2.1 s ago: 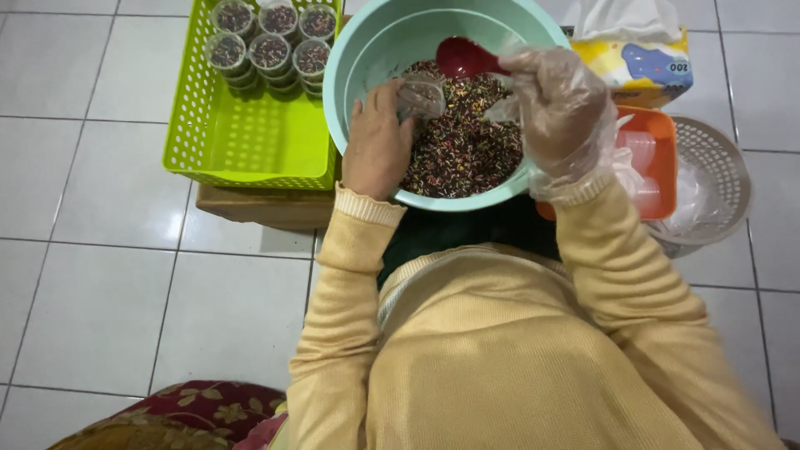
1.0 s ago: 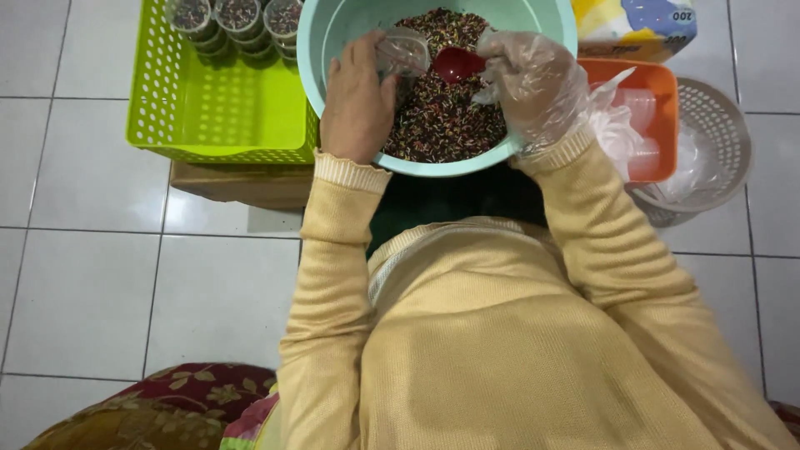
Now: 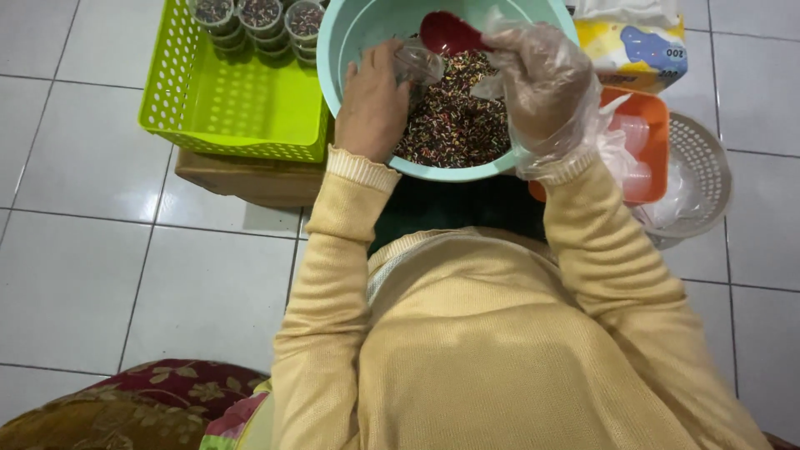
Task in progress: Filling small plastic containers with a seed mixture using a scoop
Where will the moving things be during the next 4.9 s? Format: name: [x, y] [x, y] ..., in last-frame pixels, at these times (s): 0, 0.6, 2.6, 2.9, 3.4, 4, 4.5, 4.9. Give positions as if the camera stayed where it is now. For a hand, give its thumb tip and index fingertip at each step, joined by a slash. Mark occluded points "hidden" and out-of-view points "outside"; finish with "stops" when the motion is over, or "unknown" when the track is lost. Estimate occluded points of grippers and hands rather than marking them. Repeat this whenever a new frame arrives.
red plastic scoop: [446, 34] [460, 75] [473, 79] [468, 71] [464, 21] [472, 67] [472, 26] [472, 82]
left hand: [406, 85]/[400, 48] [411, 84]/[400, 46] [405, 87]/[399, 49] [403, 87]/[398, 50] [402, 88]/[398, 51] [403, 84]/[412, 62] [397, 87]/[401, 68] [374, 78]/[386, 47]
right hand: [505, 38]/[496, 42] [496, 55]/[489, 52] [537, 73]/[507, 64] [526, 59]/[508, 48] [513, 28]/[502, 44] [519, 46]/[508, 51] [518, 32]/[512, 34] [504, 84]/[497, 71]

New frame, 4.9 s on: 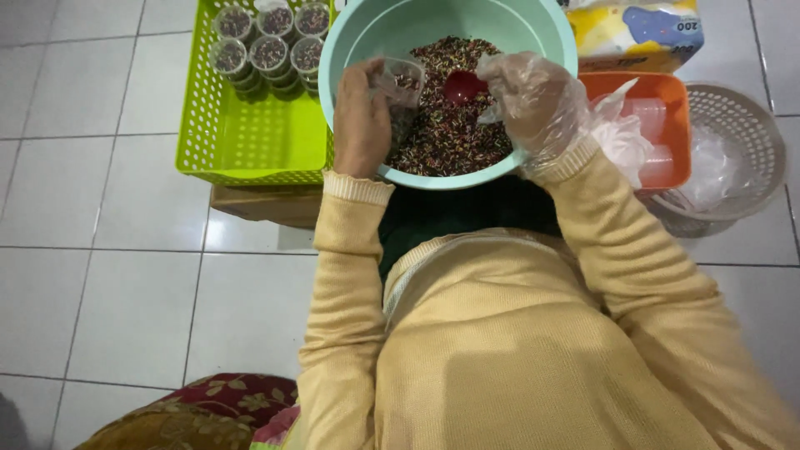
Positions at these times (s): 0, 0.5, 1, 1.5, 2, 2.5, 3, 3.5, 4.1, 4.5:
red plastic scoop: [464, 86] [457, 90] [462, 70] [449, 30] [455, 82] [457, 66] [416, 43] [438, 81] [447, 78] [417, 55]
left hand: [373, 95]/[380, 65] [371, 94]/[371, 51] [385, 94]/[374, 52] [387, 95]/[378, 54] [389, 96]/[378, 53] [389, 96]/[379, 55] [391, 97]/[382, 56] [394, 96]/[384, 58] stops
right hand: [495, 83]/[487, 72] [483, 80]/[475, 79] [514, 49]/[505, 52] [491, 32]/[483, 46] [477, 72]/[469, 66] [513, 45]/[491, 45] [471, 41]/[467, 47] [470, 67]/[461, 72] [516, 51]/[484, 57] [471, 50]/[464, 56]

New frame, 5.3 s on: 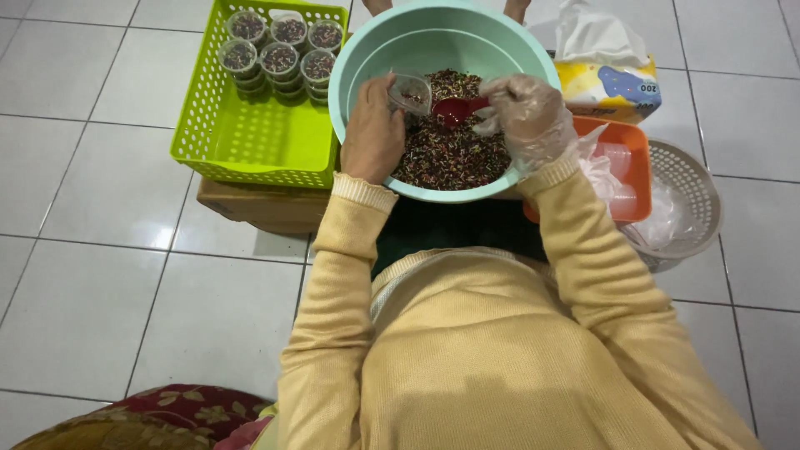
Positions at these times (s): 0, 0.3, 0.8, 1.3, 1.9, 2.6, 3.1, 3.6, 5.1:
red plastic scoop: [455, 111] [459, 76] [464, 91] [466, 83] [462, 83] [467, 80] [458, 99] [457, 107] [454, 73]
right hand: [503, 92]/[489, 90] [510, 64]/[497, 66] [493, 78]/[480, 83] [521, 73]/[503, 70] [509, 74]/[496, 87] [518, 71]/[506, 68] [495, 88]/[479, 84] [547, 95]/[495, 66] [505, 61]/[496, 61]

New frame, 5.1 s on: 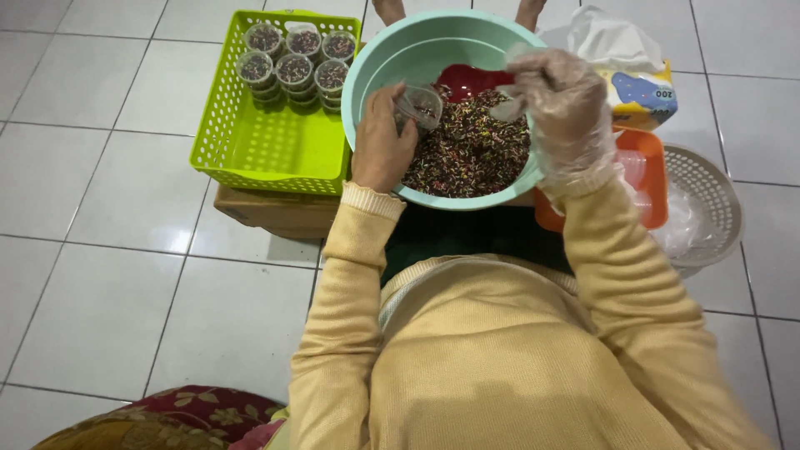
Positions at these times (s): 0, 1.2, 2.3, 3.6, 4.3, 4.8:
red plastic scoop: [464, 82] [468, 85] [469, 106] [464, 115] [464, 101] [460, 123]
right hand: [516, 70]/[506, 70] [539, 83]/[516, 72] [534, 88]/[518, 84] [522, 94]/[506, 91] [496, 95]/[482, 96] [502, 98]/[494, 102]

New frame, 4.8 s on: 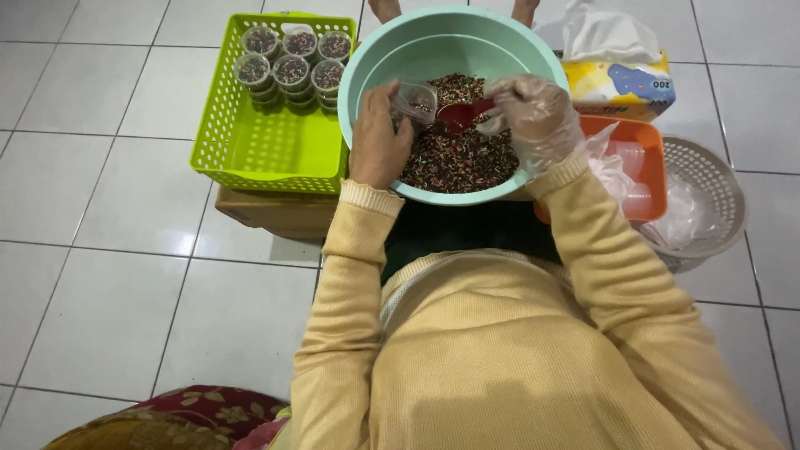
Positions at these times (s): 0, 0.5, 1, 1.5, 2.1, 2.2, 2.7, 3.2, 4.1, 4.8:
red plastic scoop: [459, 116] [442, 75] [461, 114] [466, 101] [469, 90] [473, 105] [460, 118] [461, 80] [457, 121] [438, 75]
right hand: [500, 90]/[492, 94] [486, 72]/[479, 75] [485, 106]/[475, 102] [532, 82]/[515, 83] [505, 78]/[499, 67] [499, 85]/[492, 77] [506, 109]/[484, 103] [510, 67]/[496, 71] [481, 103]/[473, 103] [479, 72]/[471, 71]

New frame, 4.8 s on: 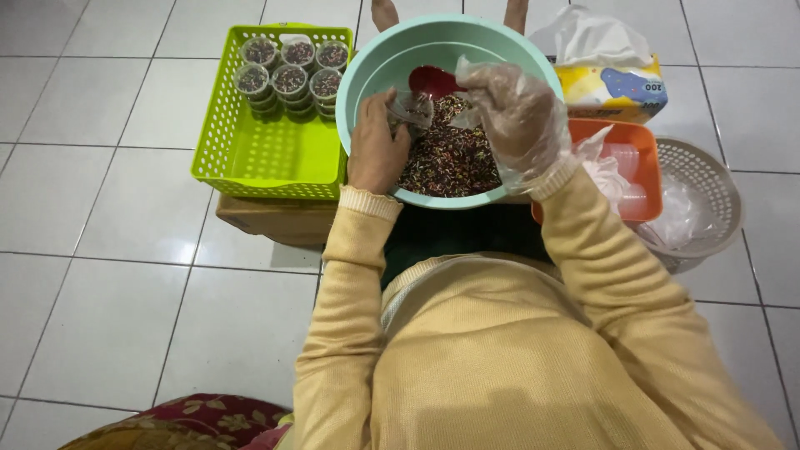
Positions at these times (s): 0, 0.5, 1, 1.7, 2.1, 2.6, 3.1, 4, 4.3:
red plastic scoop: [432, 82] [453, 122] [458, 112] [463, 105] [456, 127] [446, 88] [464, 114] [461, 121] [450, 87]
right hand: [472, 79]/[464, 79] [476, 94]/[468, 110] [502, 92]/[488, 91] [491, 98]/[477, 96] [481, 104]/[472, 108] [491, 74]/[479, 77] [491, 95]/[482, 93] [499, 95]/[486, 96] [486, 79]/[476, 82]

